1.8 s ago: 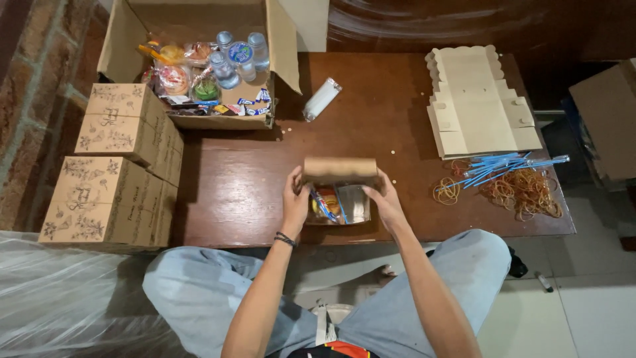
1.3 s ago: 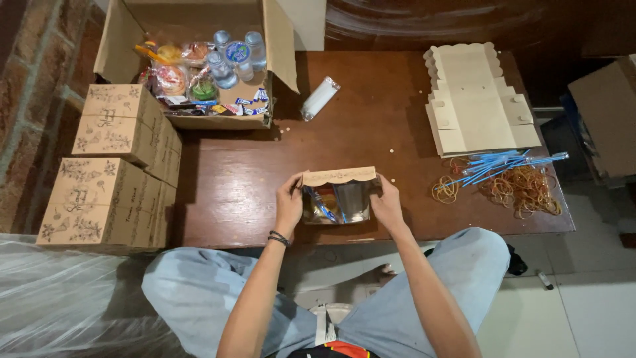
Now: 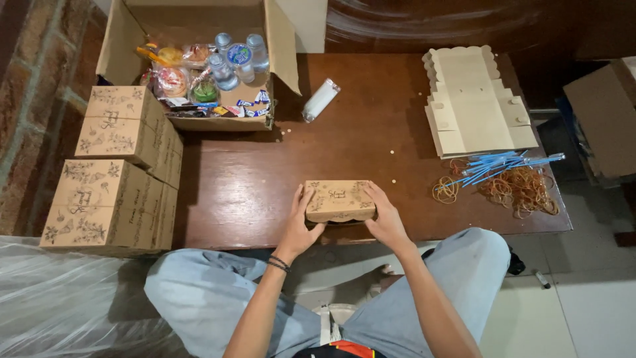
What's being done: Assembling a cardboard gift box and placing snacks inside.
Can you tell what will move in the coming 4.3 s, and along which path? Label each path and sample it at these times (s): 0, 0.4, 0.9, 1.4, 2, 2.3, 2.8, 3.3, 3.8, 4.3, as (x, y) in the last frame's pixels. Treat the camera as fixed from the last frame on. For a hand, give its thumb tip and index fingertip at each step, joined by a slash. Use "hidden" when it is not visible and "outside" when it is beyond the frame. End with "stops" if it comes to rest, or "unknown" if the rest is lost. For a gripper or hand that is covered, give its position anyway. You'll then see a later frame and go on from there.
left hand: (323, 223)/(314, 188) (322, 226)/(316, 194) (315, 223)/(316, 198) (312, 226)/(315, 200) (306, 226)/(316, 202) (305, 226)/(317, 202) (304, 223)/(314, 206) (311, 226)/(315, 208) (312, 227)/(314, 210) (315, 220)/(316, 210)
right hand: (371, 218)/(363, 188) (359, 226)/(362, 190) (357, 227)/(360, 194) (360, 227)/(360, 195) (370, 224)/(362, 199) (367, 225)/(364, 200) (366, 226)/(364, 202) (364, 227)/(364, 203) (362, 216)/(364, 204) (367, 211)/(368, 195)

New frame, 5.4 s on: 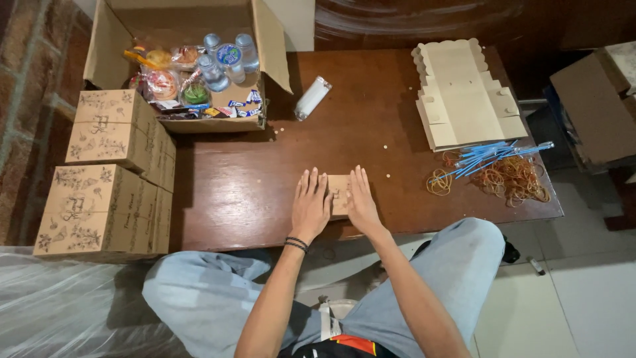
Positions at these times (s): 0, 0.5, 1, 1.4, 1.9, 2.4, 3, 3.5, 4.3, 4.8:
orange rubber band: hidden hidden hidden hidden (453, 179) (448, 177) (462, 174) (426, 182) (356, 225) (347, 172)
left hand: (331, 194)/(325, 176) (328, 198)/(321, 178) (327, 199)/(320, 177) (328, 198)/(320, 177) (328, 198)/(320, 177) (327, 198)/(321, 177) (327, 197)/(320, 177) (328, 198)/(321, 179) (330, 211)/(332, 213) (317, 163)/(323, 159)
right hand: (349, 196)/(351, 171) (355, 203)/(356, 186) (427, 195)/(445, 181) (437, 186)/(441, 188) (458, 176)/(459, 174) (446, 177)/(451, 172) (463, 169)/(465, 164) (424, 186)/(424, 175) (374, 218)/(368, 217) (358, 228)/(375, 190)

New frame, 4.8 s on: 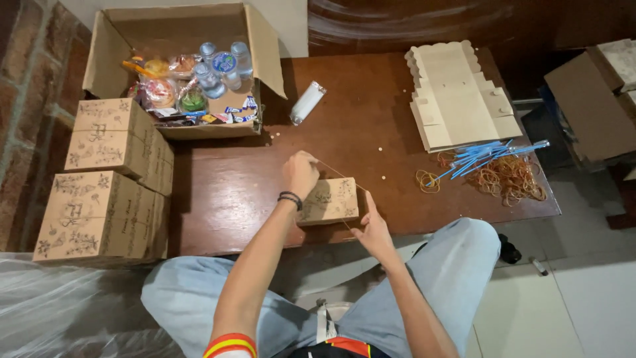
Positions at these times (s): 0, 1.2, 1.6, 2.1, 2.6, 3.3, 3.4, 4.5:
floral printed cardboard snack box: (327, 201) (326, 199) (326, 208) (324, 211) (323, 214) (323, 212) (321, 210) (337, 206)
orange rubber band: (343, 176) (346, 181) (333, 205) (333, 208) (331, 211) (329, 208) (327, 206) (337, 196)
left hand: (312, 167)/(318, 164) (327, 172)/(325, 173) (330, 192)/(337, 189) (328, 189)/(328, 190) (327, 191)/(326, 194) (322, 187)/(324, 190) (319, 185)/(321, 187) (325, 205)/(316, 189)
right hand: (355, 231)/(370, 193) (341, 227)/(365, 192) (344, 231)/(362, 198) (340, 227)/(347, 199) (346, 231)/(343, 209) (347, 223)/(346, 207) (347, 218)/(344, 206) (353, 208)/(357, 196)

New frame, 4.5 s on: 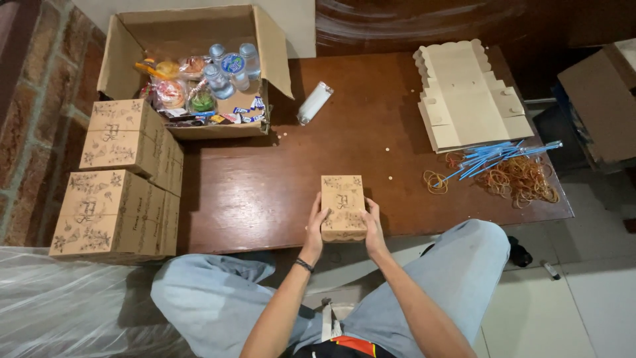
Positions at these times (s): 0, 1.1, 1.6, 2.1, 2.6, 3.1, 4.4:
left hand: (331, 206)/(323, 190) (325, 204)/(316, 197) (339, 223)/(318, 196) (338, 232)/(318, 200) (336, 235)/(315, 205) (337, 235)/(310, 204) (347, 239)/(311, 205)
right hand: (359, 209)/(363, 197) (363, 214)/(364, 202) (363, 214)/(361, 203) (360, 215)/(361, 203) (357, 217)/(359, 210) (354, 217)/(359, 205) (345, 221)/(353, 207)

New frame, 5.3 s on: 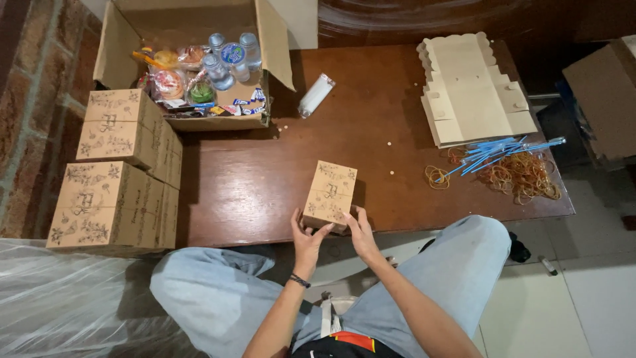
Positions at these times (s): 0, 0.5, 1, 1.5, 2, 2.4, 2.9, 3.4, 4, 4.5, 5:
floral printed cardboard snack box: (330, 195) (322, 195) (307, 195) (268, 183) (196, 157) (193, 155) (193, 154) stops
orange rubber band: (330, 192) (322, 192) (305, 192) (267, 181) (193, 154) (190, 151) (191, 151) stops
left hand: (337, 223)/(299, 207) (332, 209)/(289, 212) (306, 208)/(299, 208) (273, 199)/(265, 197) (200, 165)/(200, 182) (187, 166)/(194, 186) (190, 168)/(198, 182) (199, 175)/(195, 183) (300, 214)/(287, 202) (328, 191)/(315, 176) (319, 185)/(312, 171)
right hand: (346, 213)/(347, 207) (319, 224)/(336, 203) (330, 225)/(331, 216) (330, 225)/(330, 219) (331, 226)/(330, 219) (331, 227)/(330, 219) (331, 227)/(330, 219) (331, 227)/(330, 219) (332, 228)/(331, 219) (381, 196)/(380, 187) (452, 154)/(460, 146)

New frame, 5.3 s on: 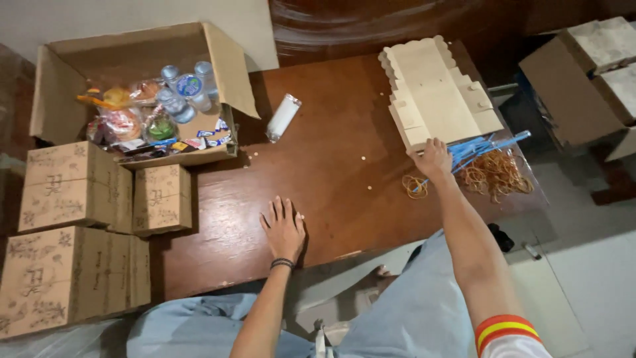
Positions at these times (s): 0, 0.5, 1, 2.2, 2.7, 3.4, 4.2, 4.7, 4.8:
flat scalloped cardboard box blank: (437, 92) (437, 92) (441, 89) (366, 152) (333, 180) (330, 181) (321, 190) stops
left hand: (298, 214)/(289, 200) (301, 212)/(292, 199) (301, 212)/(291, 198) (287, 211)/(284, 200) (275, 240)/(269, 229) (297, 240)/(275, 225) (286, 238)/(282, 238) stops
right hand: (409, 152)/(427, 144) (413, 146)/(433, 140) (433, 141)/(436, 145) (341, 199)/(345, 205) (333, 236)/(334, 222) (373, 228)/(389, 209) (360, 227)/(377, 210) (365, 219)/(384, 209) (364, 220)/(382, 209)

